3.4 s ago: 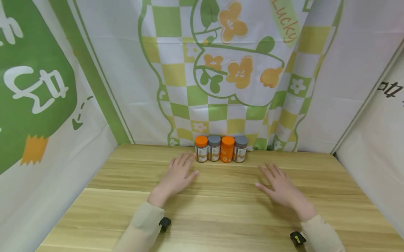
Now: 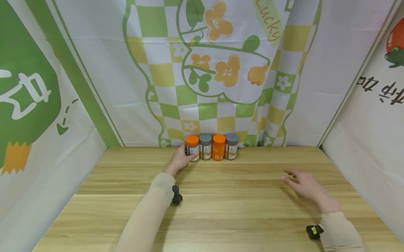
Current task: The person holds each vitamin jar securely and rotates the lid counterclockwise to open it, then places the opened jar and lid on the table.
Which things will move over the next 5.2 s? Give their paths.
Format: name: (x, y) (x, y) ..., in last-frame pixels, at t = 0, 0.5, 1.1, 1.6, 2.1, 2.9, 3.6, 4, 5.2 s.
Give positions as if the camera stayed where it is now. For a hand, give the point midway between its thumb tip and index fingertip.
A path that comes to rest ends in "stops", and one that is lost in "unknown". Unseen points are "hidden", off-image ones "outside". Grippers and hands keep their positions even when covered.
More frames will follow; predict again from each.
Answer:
grey vitamin jar with white label: (193, 153) (191, 153) (188, 153) (188, 153) (193, 155) (200, 161) (206, 165) (209, 168) (215, 173)
orange screw lid: (192, 140) (191, 140) (189, 140) (192, 140) (197, 144) (207, 151) (212, 156) (217, 160) (225, 166)
left hand: (188, 147) (187, 148) (184, 149) (184, 151) (188, 155) (196, 161) (201, 167) (204, 168) (210, 174)
right hand: (276, 172) (271, 171) (259, 168) (253, 167) (244, 167) (231, 166) (224, 164) (220, 160) (214, 161)

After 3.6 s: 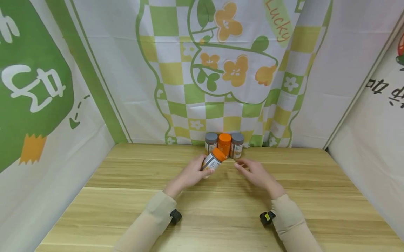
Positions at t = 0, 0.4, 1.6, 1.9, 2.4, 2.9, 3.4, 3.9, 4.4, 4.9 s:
grey vitamin jar with white label: (211, 163) (215, 166) (220, 170) stops
orange screw lid: (218, 155) (223, 158) (231, 164) stops
left hand: (206, 164) (210, 166) (215, 171) (215, 172) stops
right hand: (229, 162) (225, 158) (220, 159) (221, 159) (221, 159) (223, 159) (223, 160) stops

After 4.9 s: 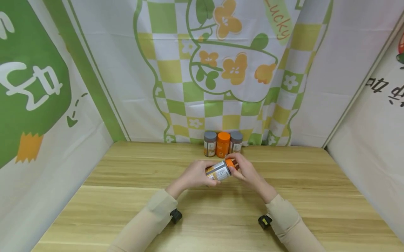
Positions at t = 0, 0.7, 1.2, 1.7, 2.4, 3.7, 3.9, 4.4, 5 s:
right hand: (221, 161) (223, 157) (225, 159) (223, 159) (223, 160) (227, 154) (228, 156) stops

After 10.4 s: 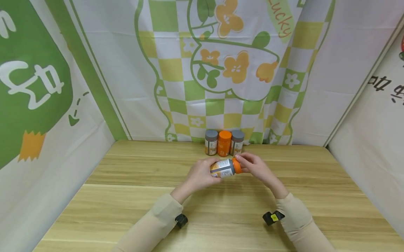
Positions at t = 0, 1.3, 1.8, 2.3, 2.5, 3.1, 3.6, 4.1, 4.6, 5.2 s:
grey vitamin jar with white label: (222, 169) (222, 170) (222, 170) (222, 171) (222, 171) (221, 169) (219, 167) (217, 164) (213, 160) (207, 156)
orange screw lid: (237, 165) (236, 167) (237, 168) (237, 168) (237, 168) (239, 165) (241, 163) (243, 162) (245, 160) (250, 160)
left hand: (216, 170) (217, 171) (218, 171) (217, 172) (217, 171) (216, 171) (214, 168) (211, 165) (208, 162) (203, 159)
right hand: (229, 156) (228, 162) (229, 163) (229, 166) (229, 166) (232, 165) (233, 161) (235, 160) (237, 159) (241, 158)

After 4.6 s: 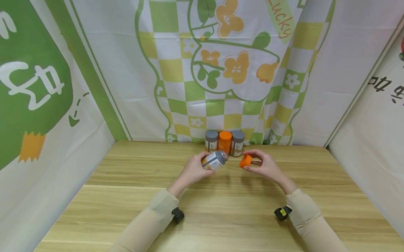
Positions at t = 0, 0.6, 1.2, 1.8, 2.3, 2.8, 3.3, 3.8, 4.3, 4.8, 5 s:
grey vitamin jar with white label: (213, 161) (208, 157) (202, 153) (197, 151) (192, 150) (187, 150) (182, 149) (179, 149) (175, 149) stops
orange screw lid: (246, 161) (250, 161) (254, 160) (257, 158) (262, 159) (266, 159) (270, 158) (275, 157) (280, 158) (283, 158) (284, 159)
left hand: (208, 162) (203, 159) (199, 156) (194, 153) (189, 152) (184, 151) (179, 150) (176, 148) (173, 148) stops
right hand: (238, 159) (242, 159) (245, 157) (248, 156) (252, 156) (255, 157) (260, 156) (264, 155) (268, 155) (272, 156) (273, 156)

